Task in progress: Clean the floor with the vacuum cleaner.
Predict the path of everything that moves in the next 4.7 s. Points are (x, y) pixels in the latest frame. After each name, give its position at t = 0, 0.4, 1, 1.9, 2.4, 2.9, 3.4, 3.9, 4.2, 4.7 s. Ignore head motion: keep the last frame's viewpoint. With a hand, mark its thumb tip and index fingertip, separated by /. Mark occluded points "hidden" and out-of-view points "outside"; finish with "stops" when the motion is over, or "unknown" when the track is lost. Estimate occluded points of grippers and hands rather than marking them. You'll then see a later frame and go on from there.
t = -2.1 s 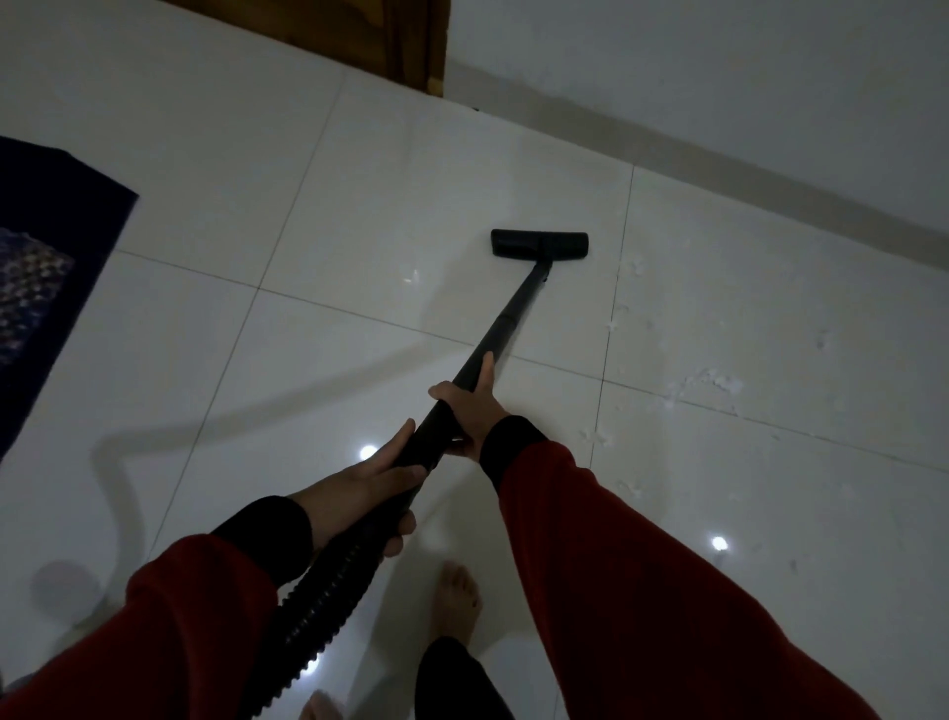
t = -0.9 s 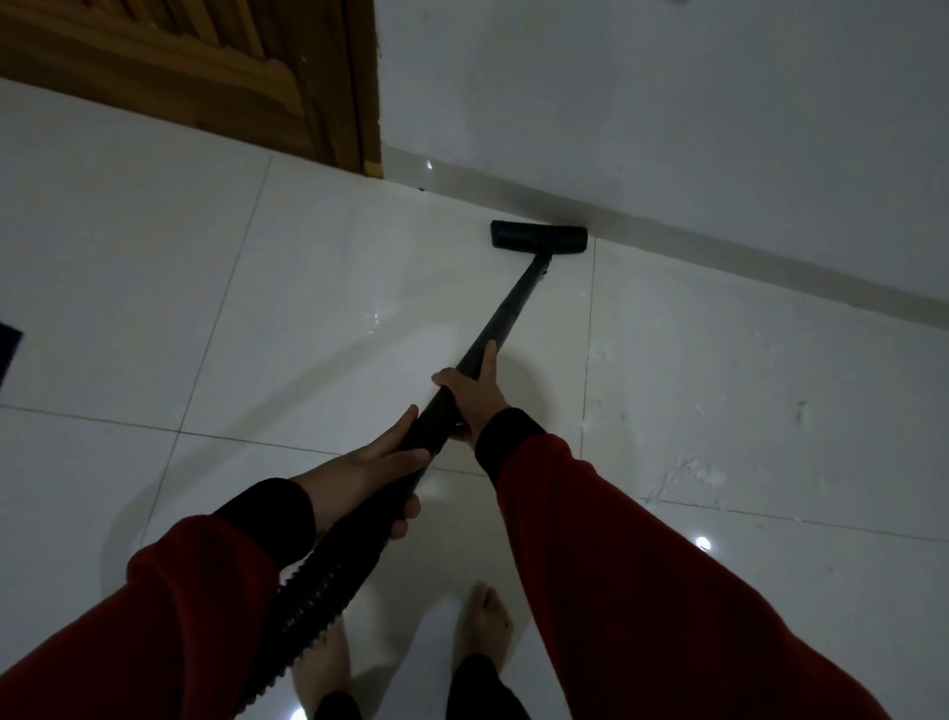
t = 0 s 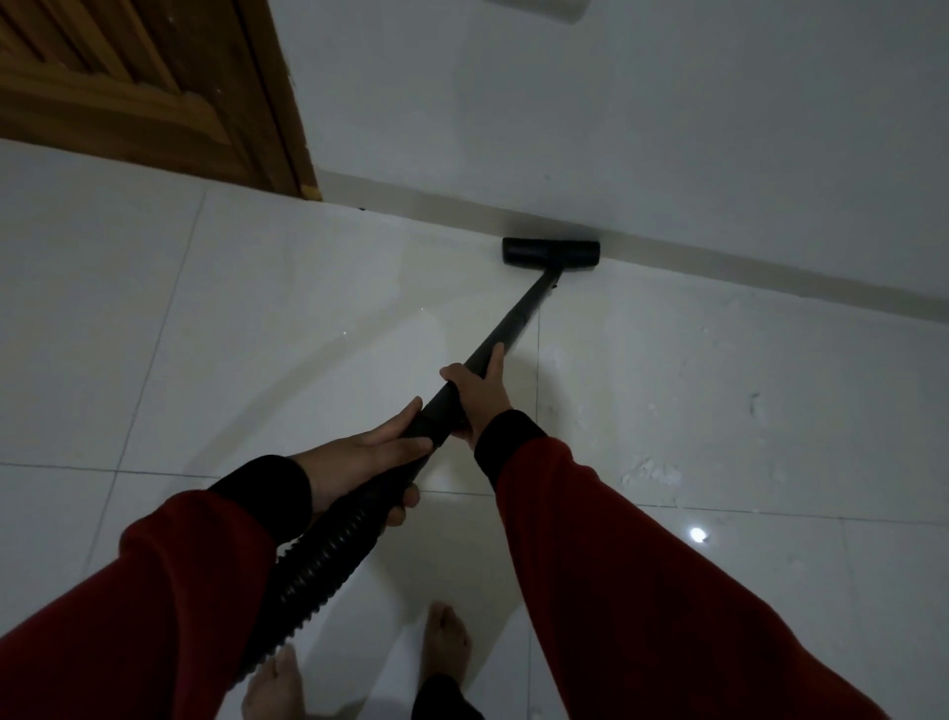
black vacuum wand with hose and floor nozzle: (479, 362) (493, 391) (467, 515) (489, 686) outside outside outside outside outside outside
left hand: (430, 437)/(426, 391) (453, 473)/(444, 424) (404, 646)/(407, 558) outside outside outside outside outside outside outside
right hand: (439, 372)/(493, 345) (454, 403)/(503, 370) (424, 517)/(484, 474) (440, 673)/(498, 599) outside/(494, 676) outside outside outside outside outside

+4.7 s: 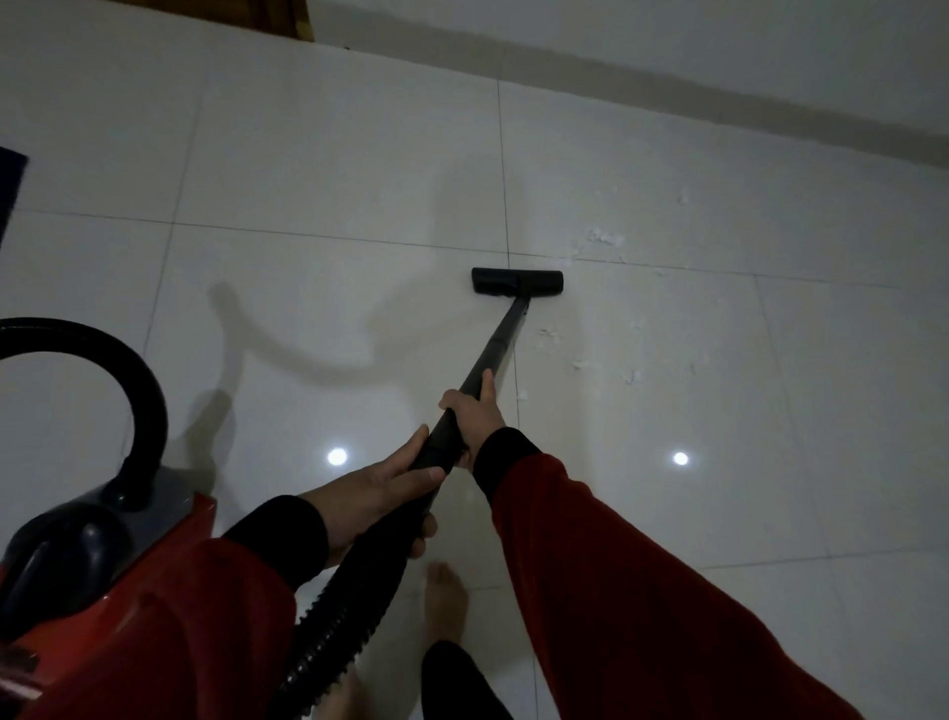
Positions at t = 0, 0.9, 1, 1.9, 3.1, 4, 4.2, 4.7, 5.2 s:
black vacuum wand with hose and floor nozzle: (472, 386) (476, 511) (482, 523) (486, 679) outside (599, 517) (591, 465) (571, 340) (580, 268)
left hand: (443, 468)/(431, 417) (437, 646)/(426, 556) (447, 664)/(433, 569) outside outside (604, 644)/(565, 555) (594, 571)/(559, 498) (561, 399)/(540, 357) (577, 314)/(553, 281)
right hand: (438, 403)/(479, 370) (439, 520)/(488, 471) (445, 533)/(491, 481) (442, 673)/(494, 602) outside/(532, 701) (555, 522)/(592, 477) (549, 469)/(587, 434) (537, 351)/(575, 334) (548, 281)/(581, 267)

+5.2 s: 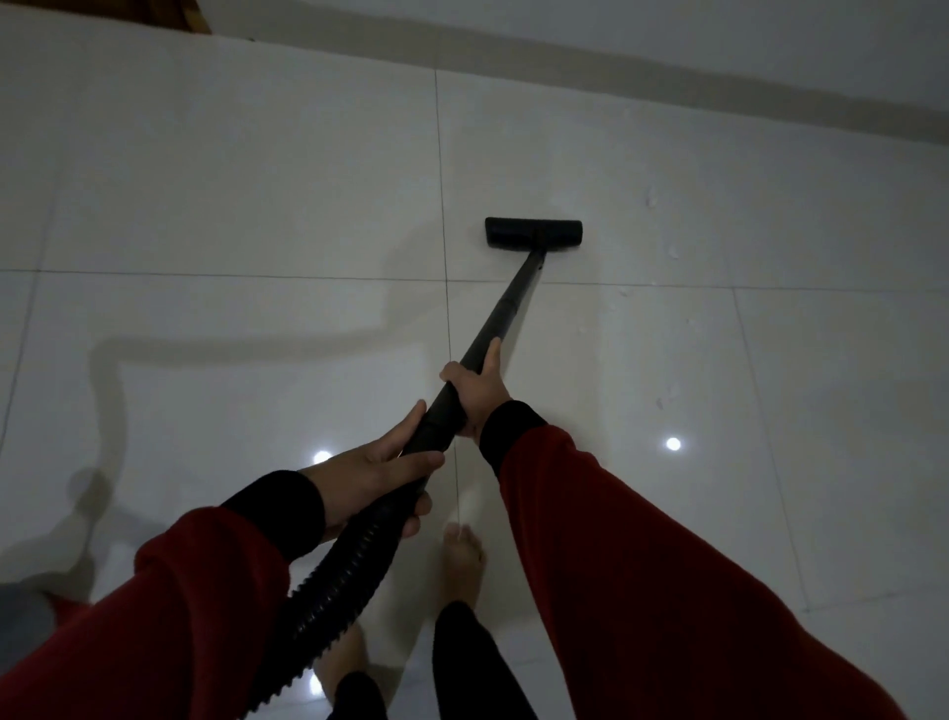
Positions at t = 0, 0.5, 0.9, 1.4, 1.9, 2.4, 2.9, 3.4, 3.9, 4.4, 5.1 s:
black vacuum wand with hose and floor nozzle: (473, 361) (488, 317) (464, 279) (416, 180) (454, 99) (500, 55) (546, 51) (558, 82) (567, 141) (592, 172) (617, 254)
left hand: (442, 456)/(428, 391) (462, 394)/(444, 341) (431, 345)/(420, 299) (376, 215)/(373, 192) (428, 124)/(419, 108) (482, 66)/(470, 59) (533, 58)/(519, 53) (543, 91)/(529, 86) (556, 158)/(537, 149) (590, 189)/(562, 185) (630, 297)/(588, 271)
right hand: (440, 370)/(492, 340) (451, 334)/(499, 308) (432, 296)/(480, 274) (389, 201)/(445, 192) (425, 123)/(472, 115) (475, 83)/(512, 83) (518, 74)/(554, 77) (527, 107)/(564, 108) (536, 161)/(573, 159) (556, 196)/(591, 190) (577, 272)/(610, 258)

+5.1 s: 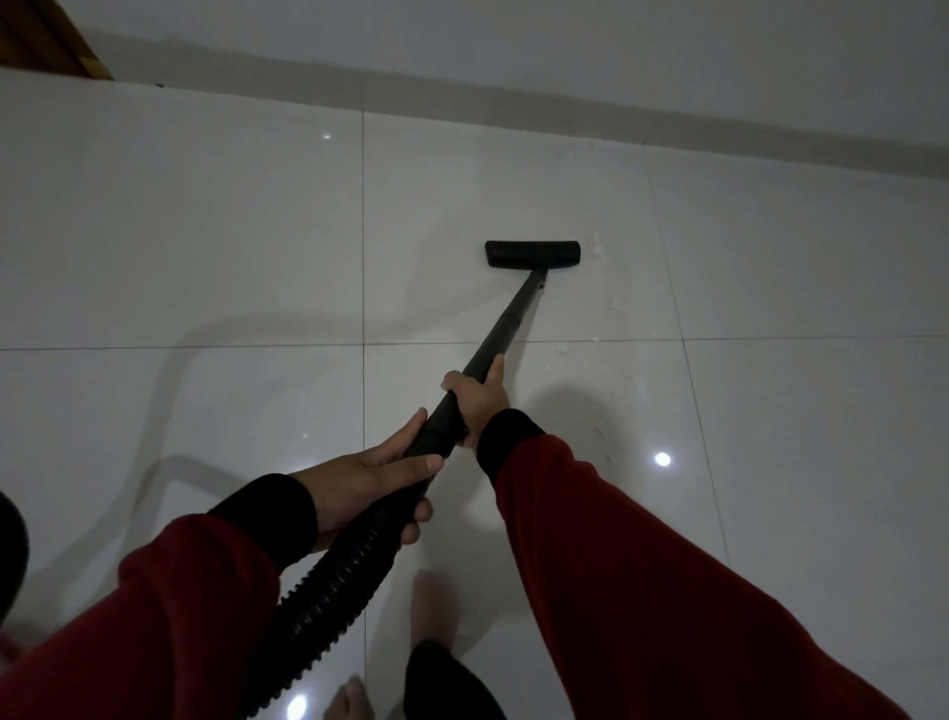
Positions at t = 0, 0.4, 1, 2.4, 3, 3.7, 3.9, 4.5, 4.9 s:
black vacuum wand with hose and floor nozzle: (476, 371) (468, 457) (450, 575) outside outside outside outside outside outside
left hand: (442, 467)/(432, 401) (418, 595)/(417, 496) outside/(393, 625) outside outside outside outside outside outside
right hand: (441, 383)/(494, 354) (432, 464)/(490, 426) (412, 567)/(479, 517) outside outside outside outside outside outside

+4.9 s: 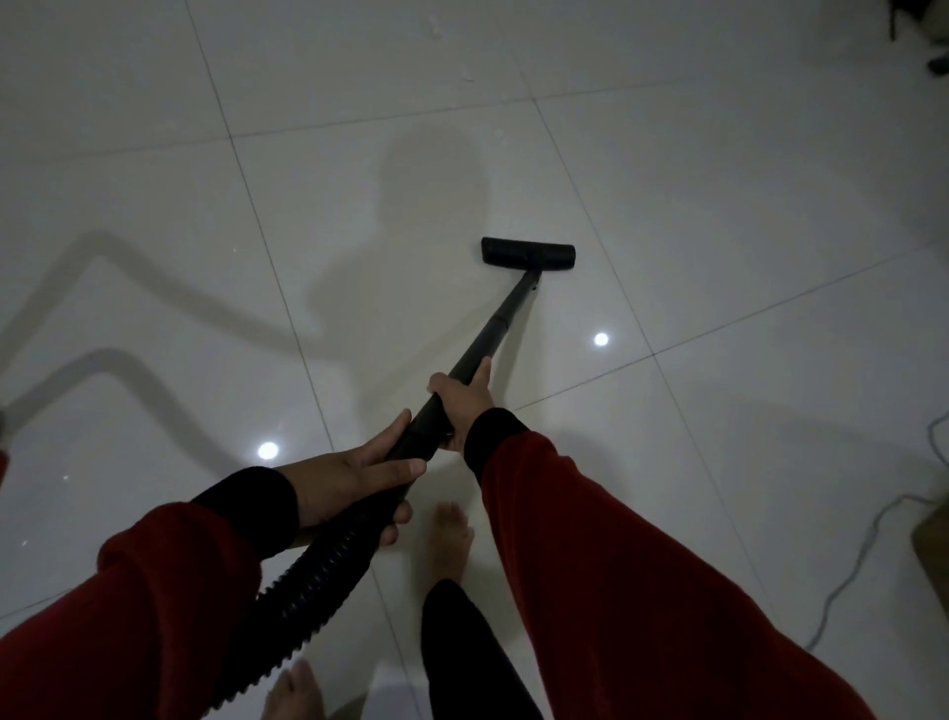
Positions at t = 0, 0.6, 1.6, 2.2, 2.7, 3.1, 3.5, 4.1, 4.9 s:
black vacuum wand with hose and floor nozzle: (463, 373) (469, 251) (368, 44) outside outside outside outside outside outside
left hand: (425, 466)/(413, 402) (459, 312)/(434, 280) (336, 53)/(330, 54) outside outside outside outside outside outside
right hand: (427, 386)/(482, 358) (437, 276)/(481, 253) (344, 75)/(395, 73) outside outside outside outside outside outside

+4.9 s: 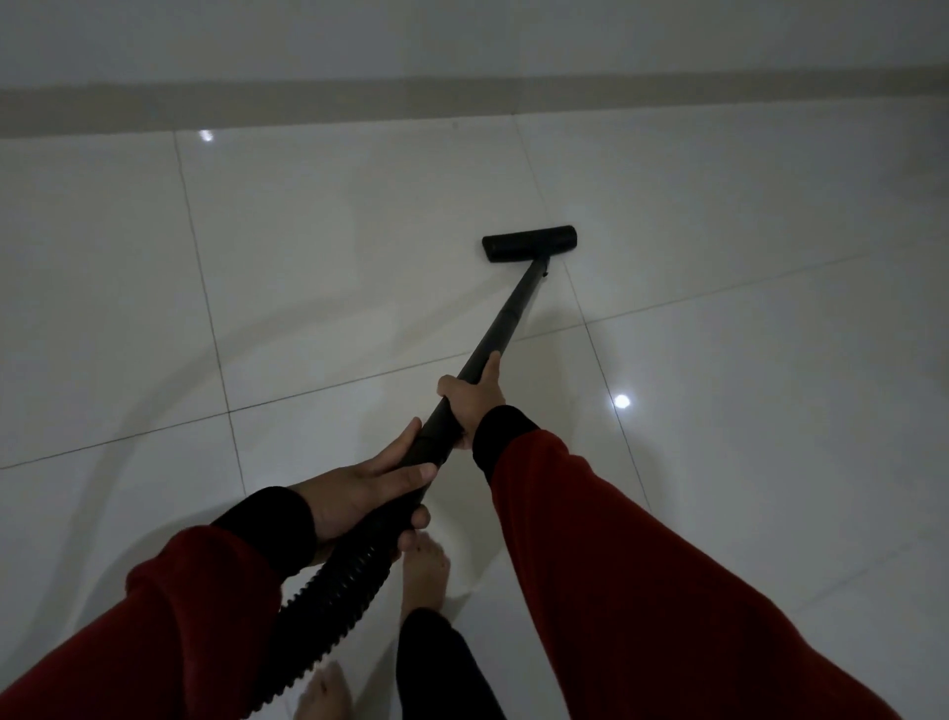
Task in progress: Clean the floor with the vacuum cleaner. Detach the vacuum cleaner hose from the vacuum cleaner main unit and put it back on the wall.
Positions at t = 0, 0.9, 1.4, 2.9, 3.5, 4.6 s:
black vacuum wand with hose and floor nozzle: (470, 373) (498, 613) outside outside outside outside
left hand: (437, 472)/(423, 411) outside/(444, 660) outside outside unknown
right hand: (437, 386)/(491, 352) (460, 603)/(522, 551) outside/(549, 684) outside outside outside

